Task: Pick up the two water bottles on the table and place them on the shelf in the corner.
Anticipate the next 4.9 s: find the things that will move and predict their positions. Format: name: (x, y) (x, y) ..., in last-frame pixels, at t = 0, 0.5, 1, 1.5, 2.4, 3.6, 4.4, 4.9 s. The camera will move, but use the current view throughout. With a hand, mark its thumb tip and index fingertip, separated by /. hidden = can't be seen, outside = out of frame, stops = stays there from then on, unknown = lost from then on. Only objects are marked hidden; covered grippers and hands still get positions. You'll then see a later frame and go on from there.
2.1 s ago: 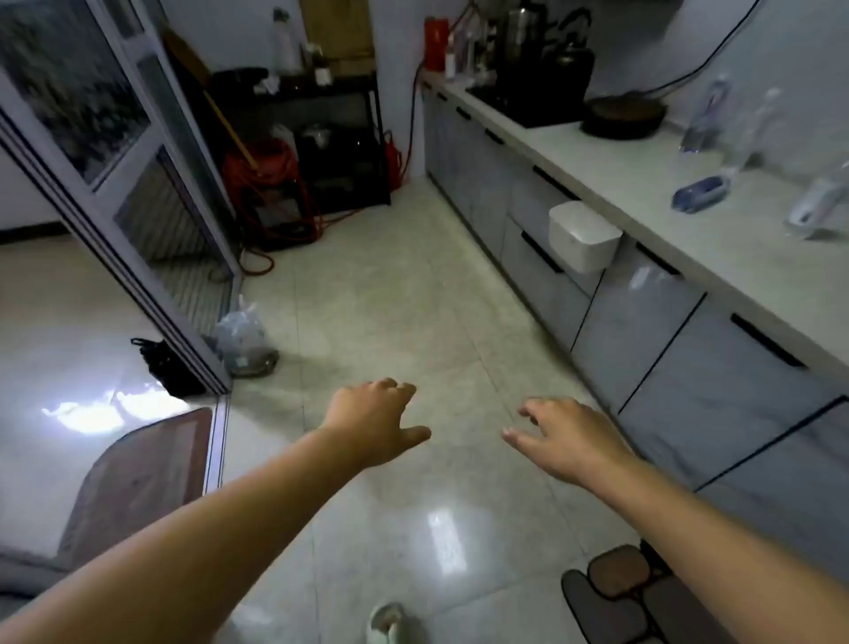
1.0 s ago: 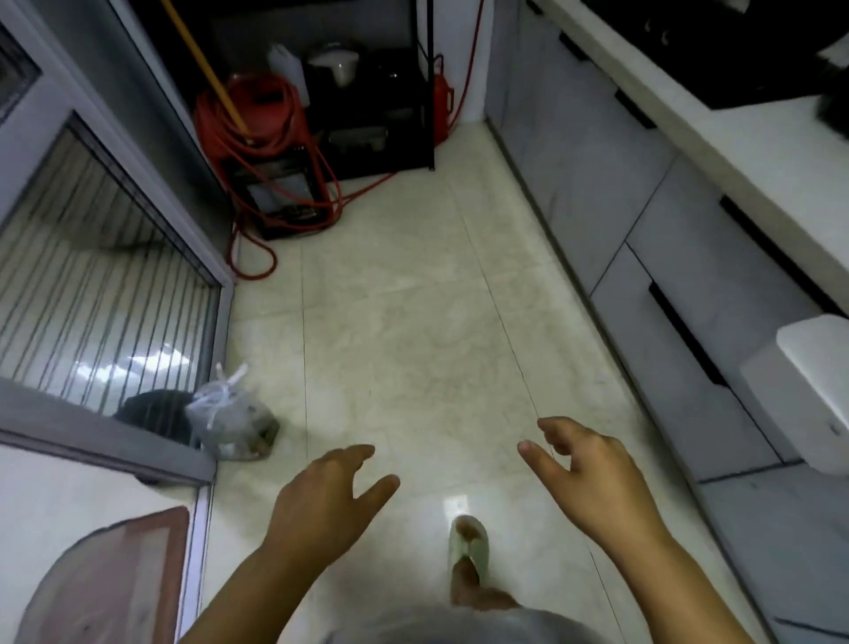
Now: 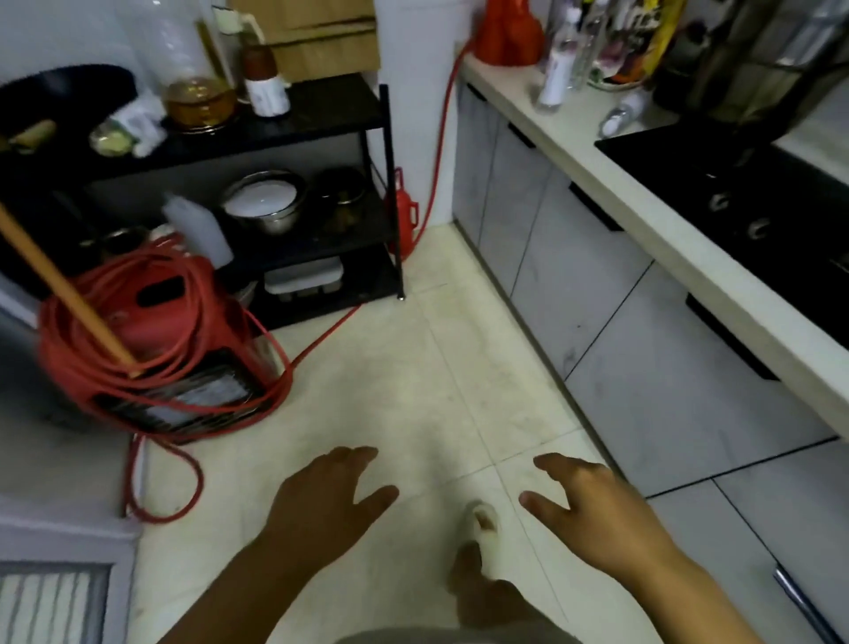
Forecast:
clear water bottle with red and white label: (558, 62) (558, 62) (558, 62) (558, 62) (554, 39) (576, 42) (587, 169) outside
clear ribbed water bottle: (588, 46) (588, 46) (588, 46) (588, 46) (588, 46) (588, 70) (532, 227) (762, 505)
left hand: (401, 478)/(382, 432) (451, 205)/(437, 192) (455, 109)/(449, 110) (541, 74)/(542, 71) (566, 29)/(564, 32) (565, 38)/(588, 34) (558, 170)/(604, 165) (841, 384)/outside
right hand: (512, 486)/(524, 444) (515, 198)/(521, 192) (520, 91)/(531, 93) (573, 73)/(589, 76) (581, 33)/(598, 34) (578, 48)/(604, 34) (545, 182)/(566, 189) (802, 434)/outside

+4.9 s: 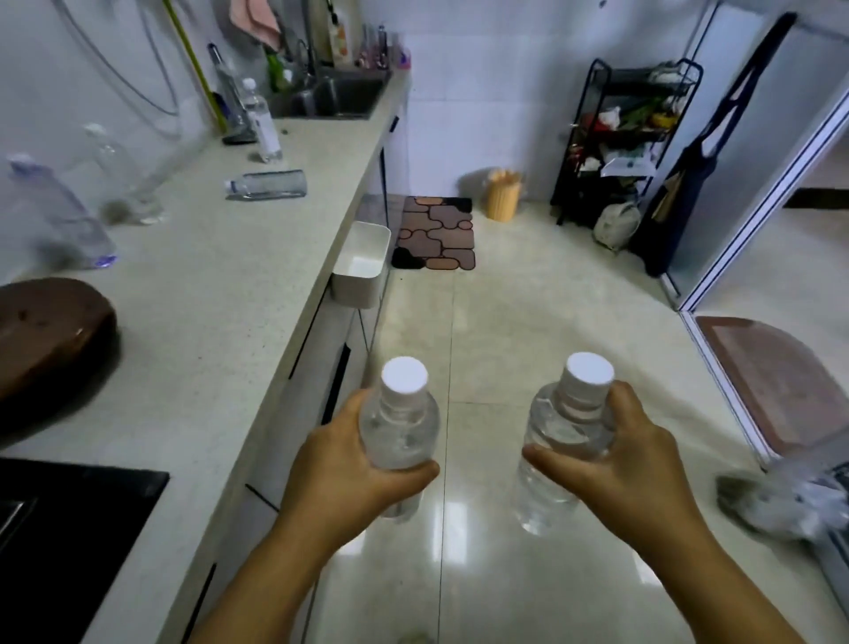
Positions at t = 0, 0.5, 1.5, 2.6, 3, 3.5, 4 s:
clear water bottle with red and white label: (399, 436) (536, 206) (570, 64) (617, 6) (637, 2) (652, 27) (656, 33)
clear ribbed water bottle: (564, 441) (628, 227) (616, 88) (637, 29) (653, 26) (659, 50) (660, 48)
left hand: (441, 471)/(404, 400) (546, 241)/(531, 210) (571, 93)/(567, 80) (618, 24)/(613, 24) (637, 23)/(639, 12) (653, 45)/(649, 45) (656, 53)/(654, 51)
right hand: (526, 456)/(566, 389) (603, 235)/(635, 205) (602, 91)/(621, 81) (628, 32)/(643, 24) (645, 31)/(660, 20) (650, 51)/(662, 48) (652, 47)/(664, 48)

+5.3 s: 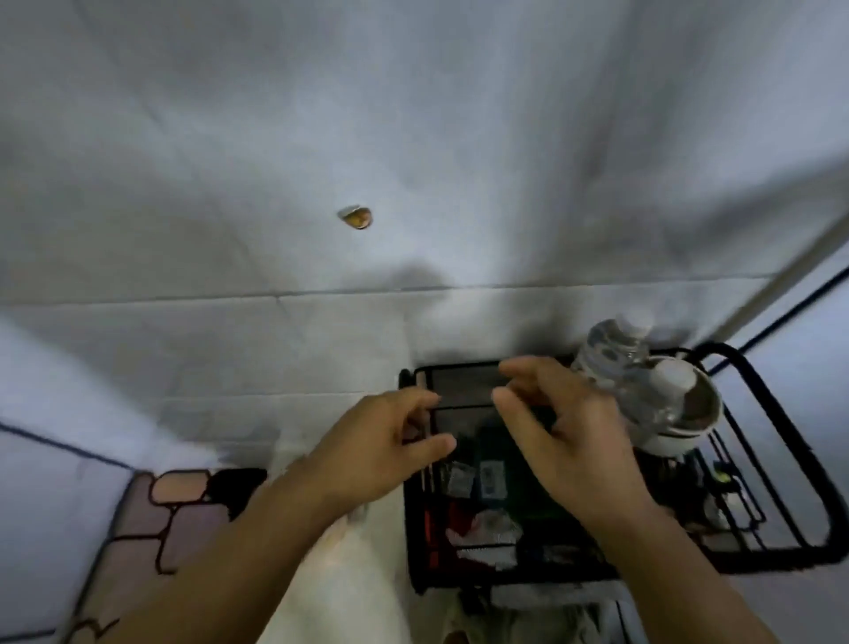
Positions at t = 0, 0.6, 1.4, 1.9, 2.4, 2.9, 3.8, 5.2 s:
right hand: (490, 389)/(492, 365) outside unknown

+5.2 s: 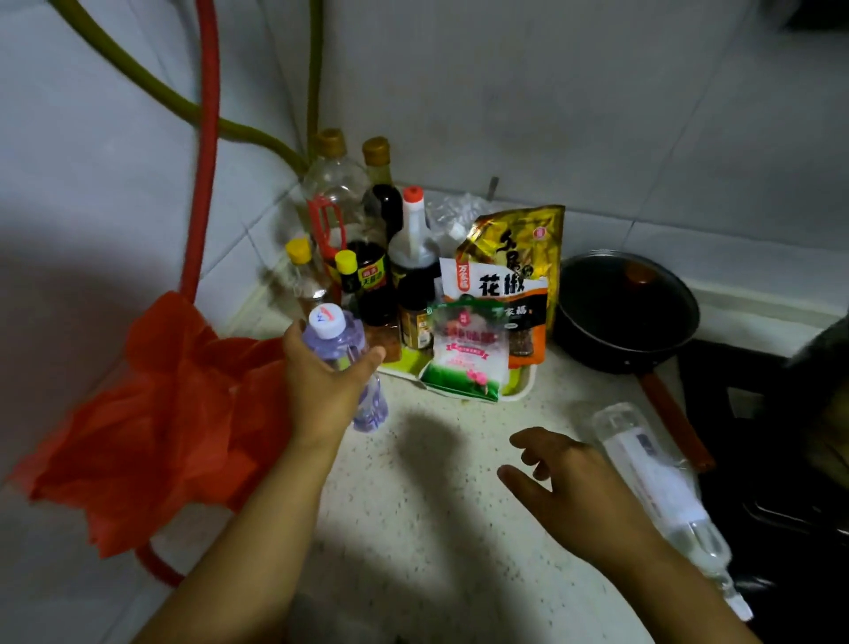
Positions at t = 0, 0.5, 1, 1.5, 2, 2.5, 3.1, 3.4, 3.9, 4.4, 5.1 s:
purple-tinted Ganten water bottle: (345, 368) (481, 393) (557, 437) (545, 445) (529, 454) (527, 456) (544, 489) outside outside hidden hidden
clear water bottle with white label: (663, 494) (663, 494) (651, 488) (660, 478) (661, 522) (671, 536) (698, 613) outside hidden hidden hidden
left hand: (382, 352)/(322, 324) (536, 403)/(497, 344) (617, 461)/(593, 392) (603, 468)/(580, 396) (581, 489)/(568, 426) (575, 491)/(555, 411) (585, 545)/(565, 449) outside unknown
right hand: (492, 463)/(498, 427) (618, 507)/(629, 481) (695, 568)/(727, 513) (683, 532)/(710, 495) (656, 472)/(684, 448) (623, 528)/(709, 484) (671, 598)/(753, 556) outside unknown

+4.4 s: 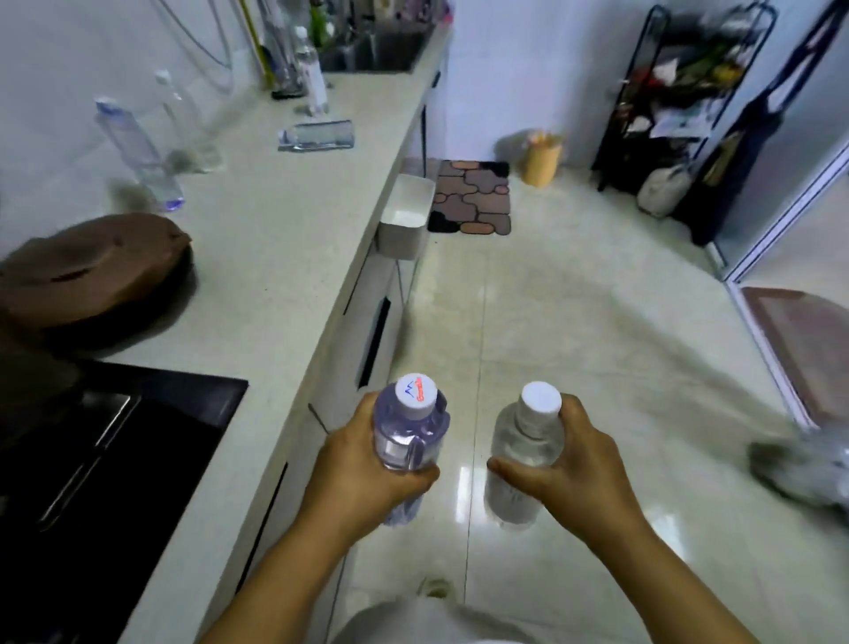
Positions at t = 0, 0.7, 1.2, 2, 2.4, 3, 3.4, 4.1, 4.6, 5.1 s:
purple-tinted Ganten water bottle: (409, 445) (567, 179) (566, 97) (615, 28) (629, 1) outside outside outside outside outside
clear water bottle with white label: (523, 454) (639, 179) (620, 90) (652, 25) outside outside outside outside stops
left hand: (436, 471)/(409, 404) (588, 187)/(574, 156) (581, 100)/(571, 75) (622, 29)/(620, 15) (637, 1)/outside outside outside outside (699, 0)/outside outside
right hand: (487, 461)/(531, 396) (614, 182)/(645, 157) (604, 93)/(627, 73) (641, 21)/(661, 12) outside outside outside outside stops

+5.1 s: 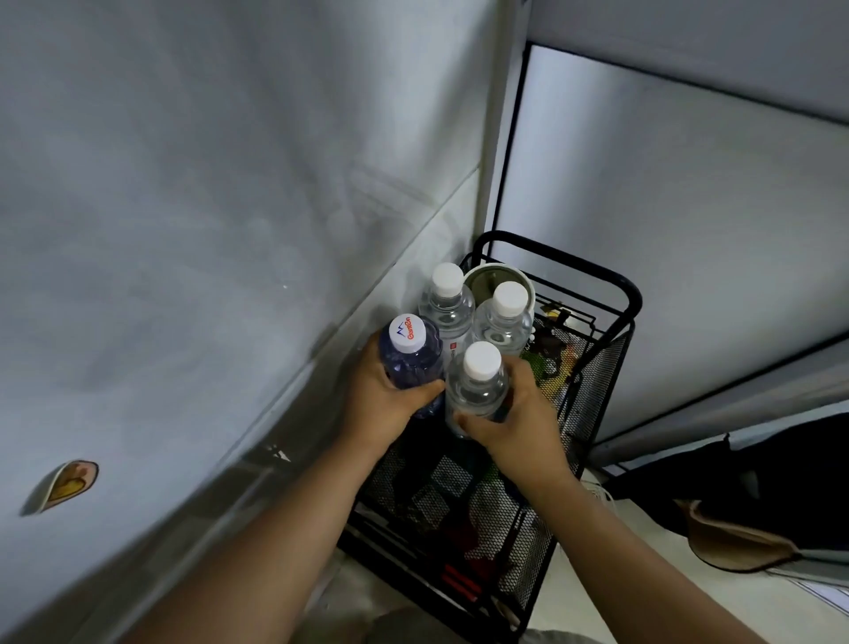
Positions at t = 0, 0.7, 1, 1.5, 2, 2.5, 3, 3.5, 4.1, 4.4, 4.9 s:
left hand: (446, 389)/(418, 338) (436, 403)/(414, 321) (425, 448)/(395, 403) outside unknown
right hand: (456, 417)/(483, 356) (452, 418)/(493, 367) (471, 456)/(493, 432) outside unknown

